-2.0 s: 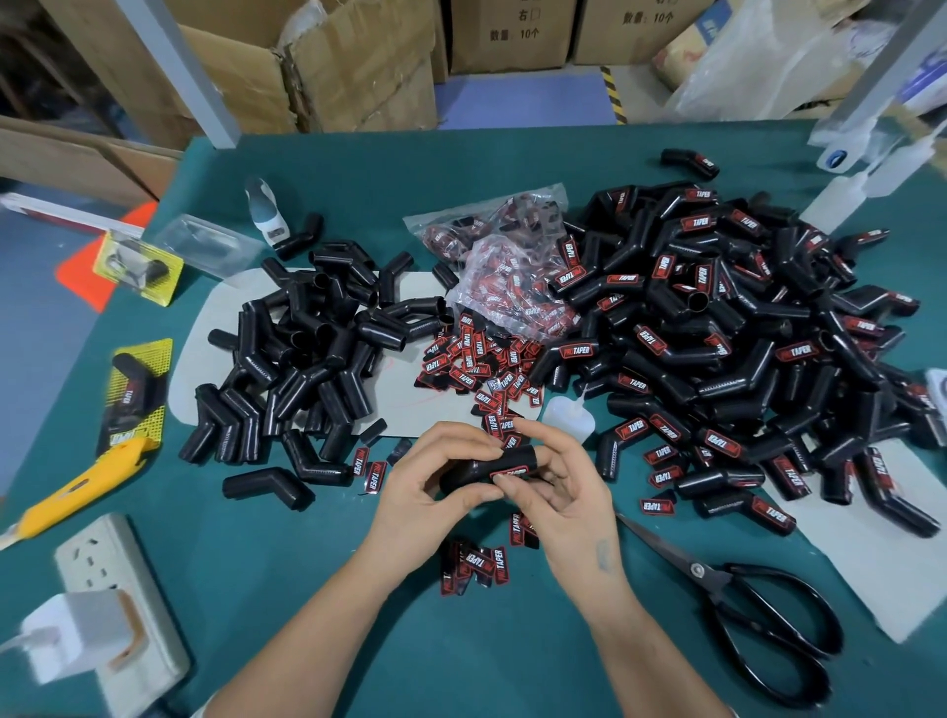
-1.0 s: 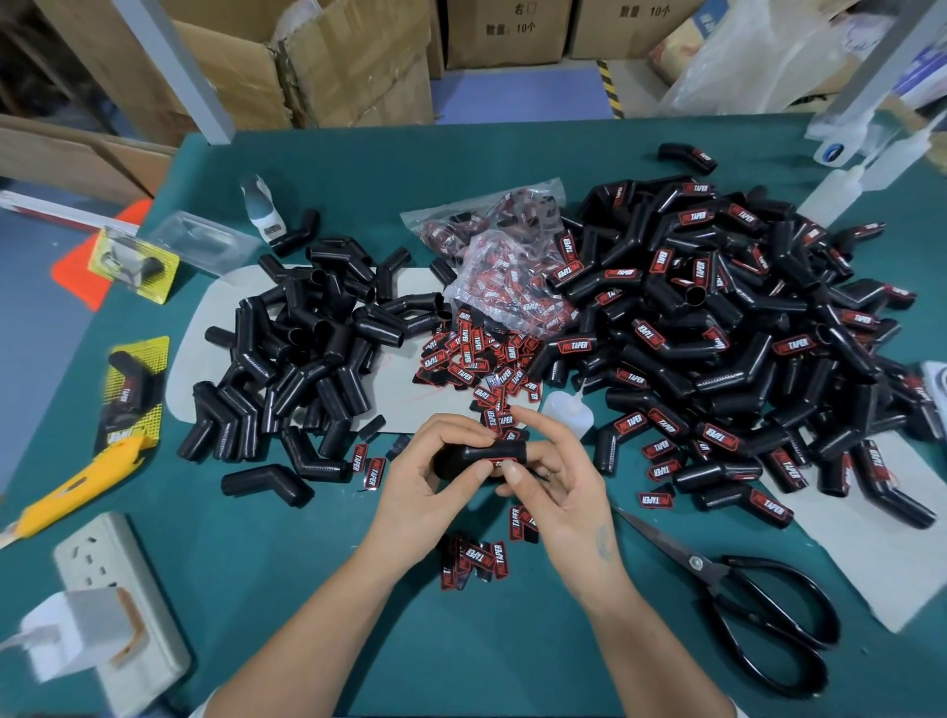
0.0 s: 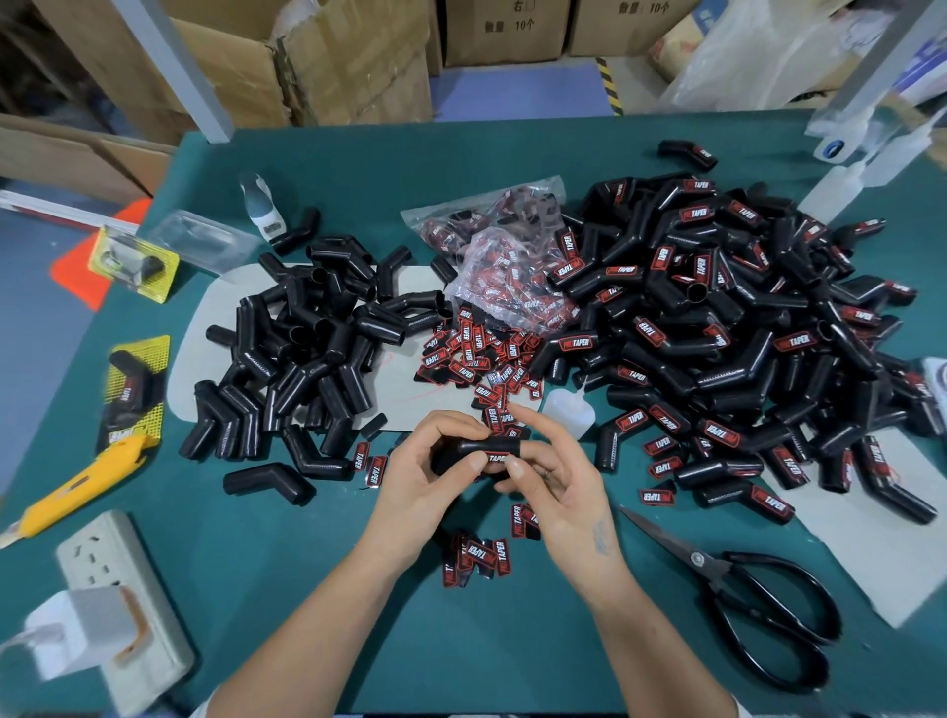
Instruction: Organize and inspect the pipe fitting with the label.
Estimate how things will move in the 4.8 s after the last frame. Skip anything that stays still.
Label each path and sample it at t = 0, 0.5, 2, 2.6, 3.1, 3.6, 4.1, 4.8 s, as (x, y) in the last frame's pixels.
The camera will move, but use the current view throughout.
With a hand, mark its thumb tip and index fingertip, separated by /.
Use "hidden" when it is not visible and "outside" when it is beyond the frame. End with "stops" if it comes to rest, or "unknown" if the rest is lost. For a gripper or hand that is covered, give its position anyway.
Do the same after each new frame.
black angled pipe fitting with red label: (475, 447) (478, 453) (476, 453) (470, 461) (468, 463) (468, 465) (470, 465) (466, 455)
left hand: (480, 456)/(482, 440) (487, 457)/(492, 442) (484, 457)/(494, 445) (496, 465)/(503, 447) (485, 461)/(502, 446) (482, 462)/(503, 446) (474, 465)/(506, 445) (472, 457)/(478, 428)
right hand: (511, 455)/(512, 407) (495, 459)/(512, 421) (527, 443)/(523, 416) (521, 453)/(511, 414) (525, 452)/(515, 408) (502, 463)/(510, 417) (495, 471)/(507, 420) (501, 466)/(504, 421)

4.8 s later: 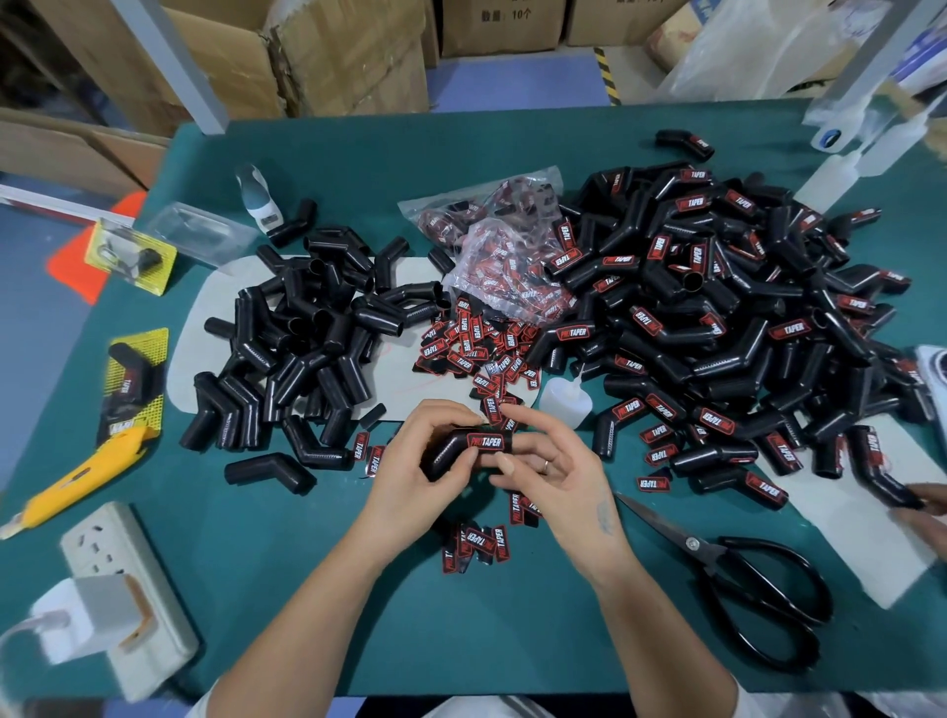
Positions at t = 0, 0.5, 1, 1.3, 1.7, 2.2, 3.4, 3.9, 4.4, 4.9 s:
left hand: (471, 445)/(476, 416) (487, 456)/(487, 410) (483, 455)/(485, 415) (484, 449)/(491, 427) (484, 447)/(492, 431) (483, 447)/(489, 432) (478, 441)/(485, 428) (473, 442)/(481, 432) (488, 449)/(492, 434) (493, 454)/(494, 441)
right hand: (499, 453)/(502, 409) (493, 452)/(509, 401) (502, 446)/(518, 396) (496, 447)/(519, 393) (494, 450)/(523, 390) (501, 445)/(524, 390) (512, 442)/(521, 390) (518, 438)/(523, 393) (507, 445)/(511, 395) (511, 445)/(514, 396)

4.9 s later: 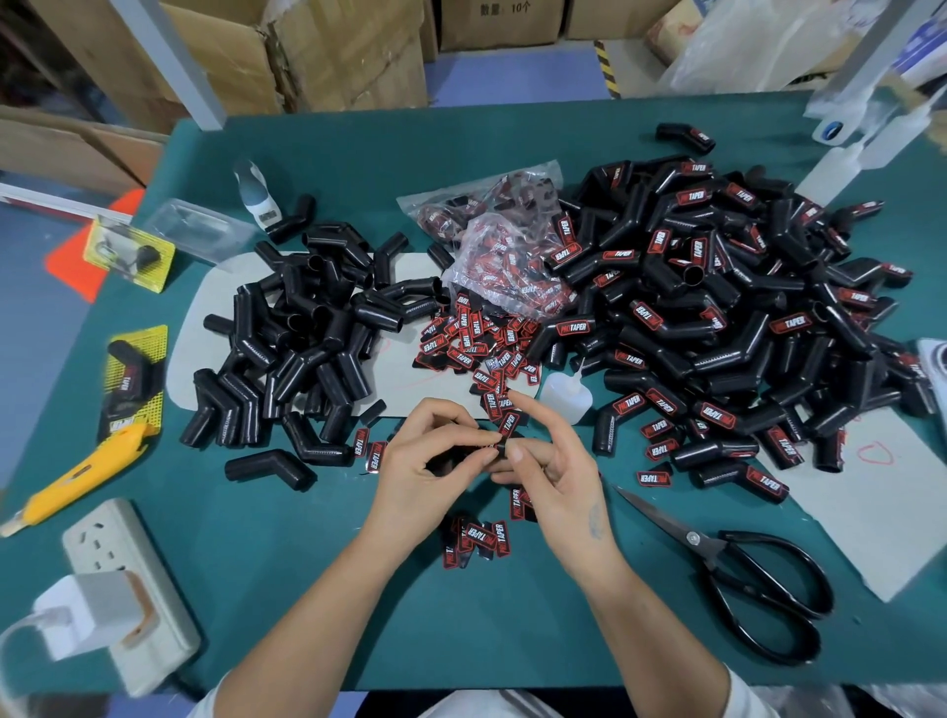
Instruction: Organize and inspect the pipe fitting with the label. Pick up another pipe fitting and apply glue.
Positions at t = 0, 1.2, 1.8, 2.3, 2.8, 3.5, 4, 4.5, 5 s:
black angled pipe fitting with red label: (465, 452) (471, 433) (467, 437) (469, 434) (470, 442) (465, 451) (619, 418) (674, 343) hidden
plain black angled pipe fitting: (376, 315) (376, 315) (376, 315) (376, 315) (376, 315) (376, 315) (376, 315) (418, 357) (465, 404)
left hand: (493, 450)/(494, 436) (475, 435)/(478, 396) (476, 441)/(485, 415) (472, 445)/(472, 419) (481, 444)/(484, 424) (482, 446)/(489, 432) (441, 415)/(453, 378) (368, 338)/(376, 307) (472, 399)/(487, 363)
right hand: (511, 440)/(515, 391) (500, 446)/(519, 394) (502, 445)/(516, 391) (510, 432)/(519, 389) (506, 438)/(516, 391) (504, 446)/(512, 396) (671, 445)/(673, 424) (713, 353)/(725, 322) (559, 409)/(576, 374)

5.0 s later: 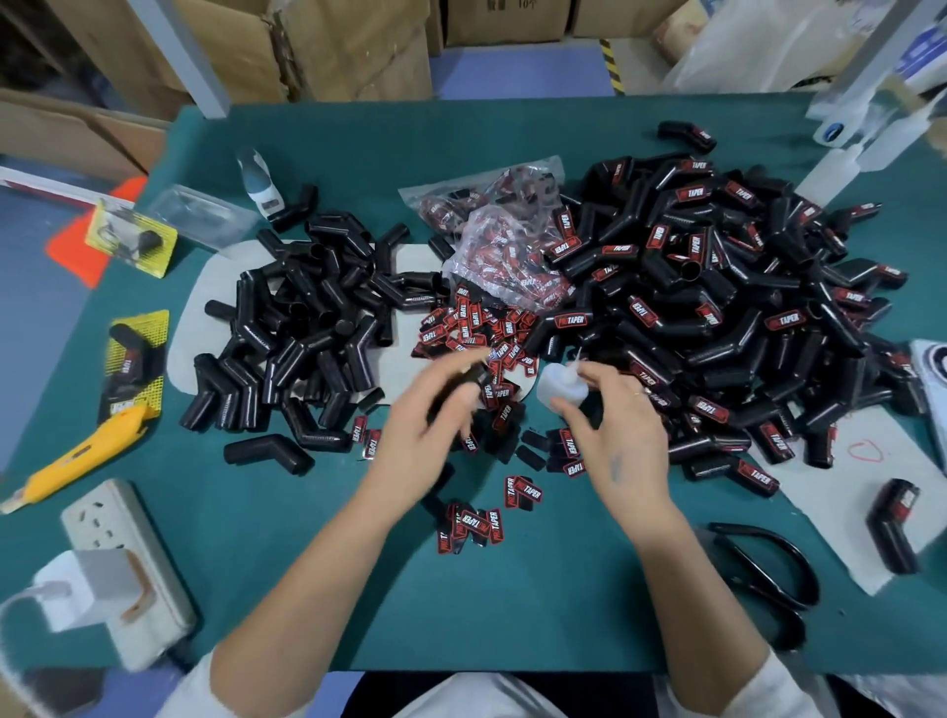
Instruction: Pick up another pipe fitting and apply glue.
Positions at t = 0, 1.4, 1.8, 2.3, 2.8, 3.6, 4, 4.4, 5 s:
plain black angled pipe fitting: (462, 391) (466, 428) stops
white glue bottle with needle tip: (562, 386) (606, 441) stops
left hand: (469, 387)/(485, 352) (474, 432)/(482, 373) (473, 431)/(482, 374) (473, 433)/(485, 375) (474, 433)/(483, 379) (477, 435)/(484, 380) (478, 435)/(487, 381) stops
right hand: (555, 400)/(572, 366) (594, 450)/(613, 416) (594, 450)/(613, 418) (585, 450)/(614, 419) (587, 451)/(614, 420) (601, 448)/(618, 418) stops

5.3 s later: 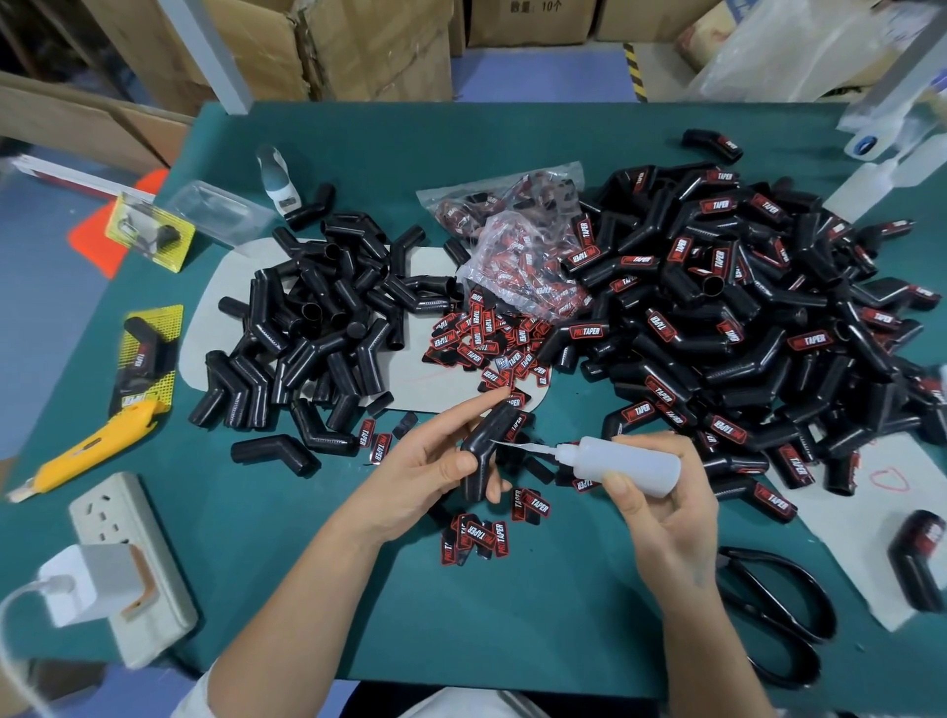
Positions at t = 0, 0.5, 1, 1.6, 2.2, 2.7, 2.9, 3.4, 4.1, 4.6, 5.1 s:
white glue bottle with needle tip: (624, 465) (626, 465) (625, 465) (628, 465) (629, 466) (631, 467) (636, 464) (640, 463) (638, 465) (644, 462) (647, 460)
right hand: (612, 471)/(626, 438) (614, 470)/(628, 439) (603, 471)/(631, 442) (614, 472)/(628, 442) (618, 470)/(634, 440) (620, 471)/(634, 440) (623, 467)/(640, 439) (627, 466)/(643, 439) (627, 469)/(644, 441) (632, 465)/(646, 439) (635, 461)/(652, 436)

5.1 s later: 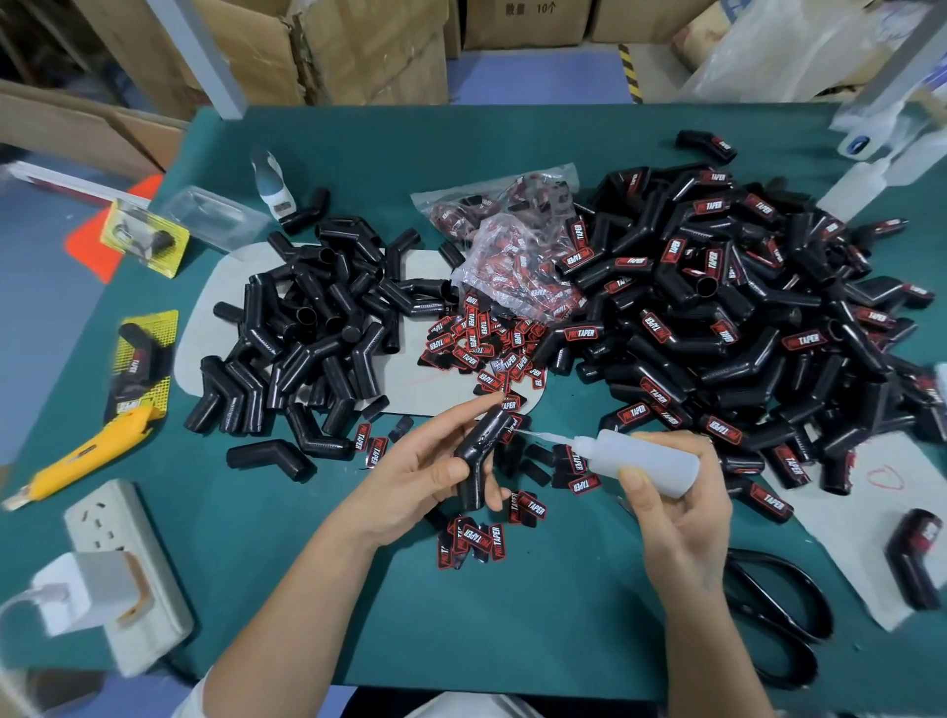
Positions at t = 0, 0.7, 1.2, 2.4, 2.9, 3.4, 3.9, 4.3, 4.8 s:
white glue bottle with needle tip: (641, 462) (639, 462) (634, 465) (627, 469) (631, 464) (626, 468) (623, 471) (624, 472) (634, 468)
right hand: (629, 463)/(645, 438) (626, 466)/(643, 438) (623, 466)/(640, 439) (614, 475)/(631, 444) (619, 469)/(636, 441) (615, 473)/(633, 441) (615, 477)/(631, 444) (611, 480)/(626, 446) (622, 471)/(639, 441)

